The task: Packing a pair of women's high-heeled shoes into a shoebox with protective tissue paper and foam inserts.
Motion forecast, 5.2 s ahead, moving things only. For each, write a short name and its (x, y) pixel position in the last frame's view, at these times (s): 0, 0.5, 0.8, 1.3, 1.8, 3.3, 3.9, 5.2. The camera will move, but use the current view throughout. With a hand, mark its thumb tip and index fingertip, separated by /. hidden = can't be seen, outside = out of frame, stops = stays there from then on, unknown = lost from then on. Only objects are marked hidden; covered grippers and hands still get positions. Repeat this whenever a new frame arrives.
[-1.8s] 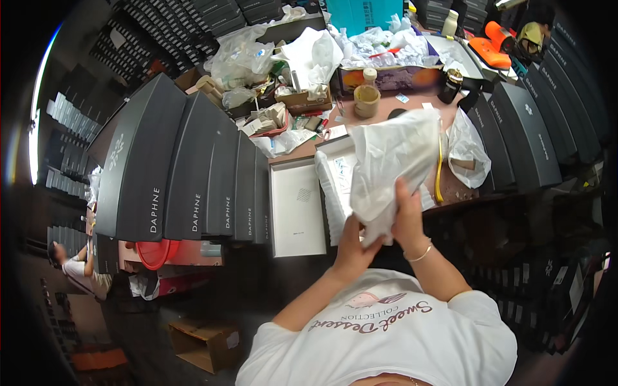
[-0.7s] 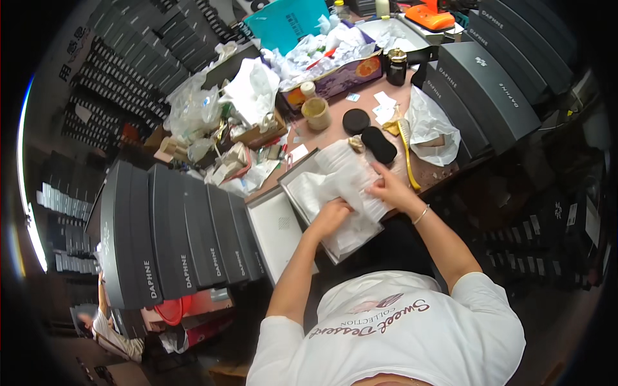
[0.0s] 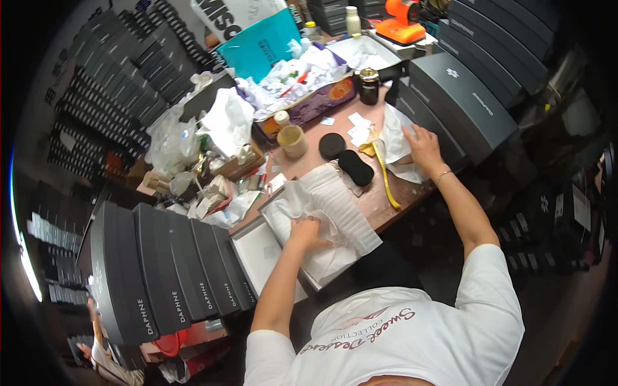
shoe wrapped in white bag: (307, 220) (307, 241) (307, 241) hidden hidden hidden hidden hidden
shoe wrapped in white bag: (401, 147) (392, 139) (310, 214) (297, 218) (313, 223) hidden hidden hidden
grey shoebox base: (311, 232) (311, 232) (311, 232) (311, 232) (311, 232) (317, 234) (450, 93) (450, 93)
grey shoebox lid: (263, 256) (263, 256) (263, 256) (263, 256) (263, 256) (312, 223) (469, 68) (469, 68)
grey shoebox lid: (114, 275) (114, 275) (114, 275) (114, 275) (114, 275) (114, 275) (114, 275) (273, 234)
left hand: (327, 244)/(315, 226) (295, 202)/(298, 194) (319, 235)/(328, 221) (266, 223)/(258, 211) (302, 240)/(283, 231) (309, 263)/(306, 246) (168, 340)/(152, 334) (269, 260)/(263, 252)
right hand: (413, 142)/(403, 129) (382, 96)/(370, 90) (316, 294)/(311, 290) (327, 262)/(314, 225) (380, 227)/(378, 224) (347, 238)/(344, 208) (416, 194)/(407, 177) (313, 220)/(307, 219)

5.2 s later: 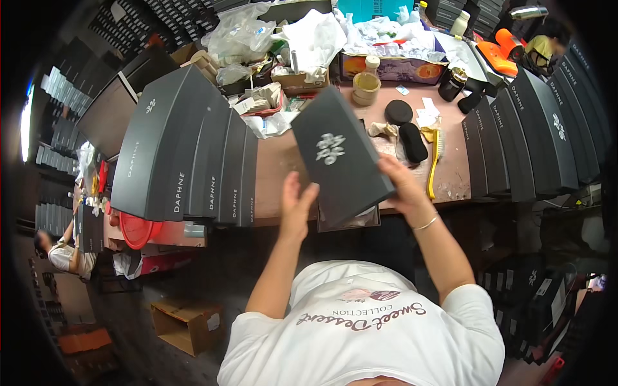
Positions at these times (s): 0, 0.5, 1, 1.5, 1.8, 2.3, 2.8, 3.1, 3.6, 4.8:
grey shoebox lid: (338, 156) (287, 182) (279, 160) stops
white ribbed foam sheet: hidden (342, 168) (354, 169) (280, 190) (285, 187) stops
glittery beige high-heeled shoe: hidden hidden hidden (356, 170) (358, 161) (380, 163) (264, 161) (280, 159) stops
glittery beige high-heeled shoe: hidden (338, 199) (338, 199) (338, 199) (338, 199) (338, 199) (334, 192) (344, 171) (329, 169) (271, 207)
white shoe bag: hidden hidden hidden (324, 157) (324, 157) (324, 157) (332, 165) (339, 152) (307, 154) (277, 117)
crumpled white paper wad: hidden hidden (324, 166) (281, 176) (289, 174) (277, 168) stops
left hand: (303, 184)/(295, 173) (268, 197)/(252, 180) (329, 178)/(320, 161) (287, 180)/(282, 174) (296, 178)/(280, 167) (338, 181)/(330, 161) (277, 173)/(259, 158) (303, 152)/(297, 141) (266, 144)/(287, 128) (262, 202)/(272, 196)
right hand: (374, 166)/(363, 162) (351, 230)/(349, 212) (384, 178)/(382, 173) (287, 261)/(281, 256) (355, 176)/(350, 164) (387, 164)/(380, 147) (334, 208)/(346, 204) (346, 174)/(354, 172) (365, 173)/(367, 148) (314, 160)/(312, 125)

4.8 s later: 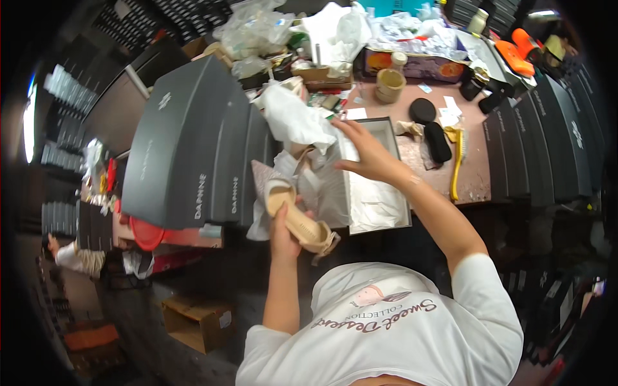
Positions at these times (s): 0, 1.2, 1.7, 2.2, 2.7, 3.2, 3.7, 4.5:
glittery beige high-heeled shoe: (307, 174) (309, 168) (322, 137) (356, 186) (347, 188) stops
glittery beige high-heeled shoe: (292, 210) (286, 220) (284, 216) (293, 219) (286, 225) (301, 217) (321, 219) (294, 209)
white shoe bag: (297, 118) (322, 105) stops
crumpled white paper wad: (300, 173) (300, 173) (300, 173) (300, 173) (300, 173) (299, 211) (312, 211) hidden
crumpled white paper wad: hidden hidden hidden (287, 174) (287, 174) (287, 174) (294, 164) (300, 155)
left hand: (282, 206)/(292, 199) (280, 227)/(285, 223) (280, 224)/(292, 218) (287, 222)/(301, 215) (273, 221)/(296, 219) (288, 215)/(312, 208) (314, 223)/(321, 213) (286, 201)/(302, 208)
right hand: (337, 162)/(334, 125) (294, 170)/(294, 169) (333, 148)/(345, 145) (368, 192)/(369, 173) (337, 184)/(331, 174) (315, 205)/(310, 197) (319, 217)/(323, 209) (304, 165)/(300, 163)

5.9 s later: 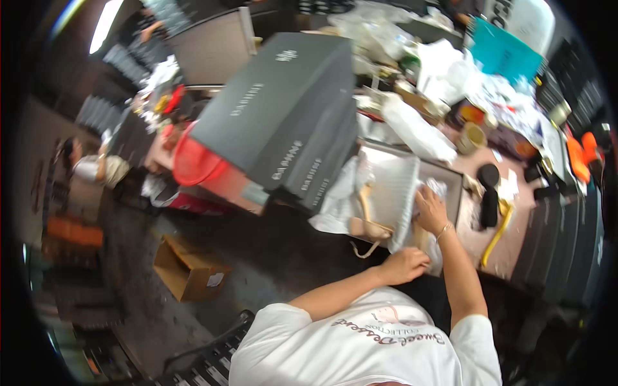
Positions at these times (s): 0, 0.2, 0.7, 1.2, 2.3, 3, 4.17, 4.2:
glittery beige high-heeled shoe: (423, 227) (422, 223) (424, 224) (422, 222) (433, 217) (436, 252) (438, 194) (438, 194)
glittery beige high-heeled shoe: (367, 207) (367, 207) (367, 207) (367, 207) (369, 195) (385, 249) (413, 251) (410, 250)
crumpled white paper wad: (432, 189) (434, 186) (425, 212) (420, 206) hidden hidden hidden hidden
left hand: (423, 268)/(426, 262) (421, 272)/(425, 265) (420, 269)/(424, 262) (422, 265)/(425, 259) (362, 196)/(359, 178) (387, 250)/(397, 270) (415, 219)/(426, 216) (414, 217)/(425, 215)
right hand: (423, 210)/(417, 191) (442, 193)/(439, 183) (426, 217)/(429, 209) (418, 214)/(423, 198) (427, 231)/(435, 210) (433, 284)/(417, 272) (464, 183)/(468, 174) (463, 184)/(468, 174)

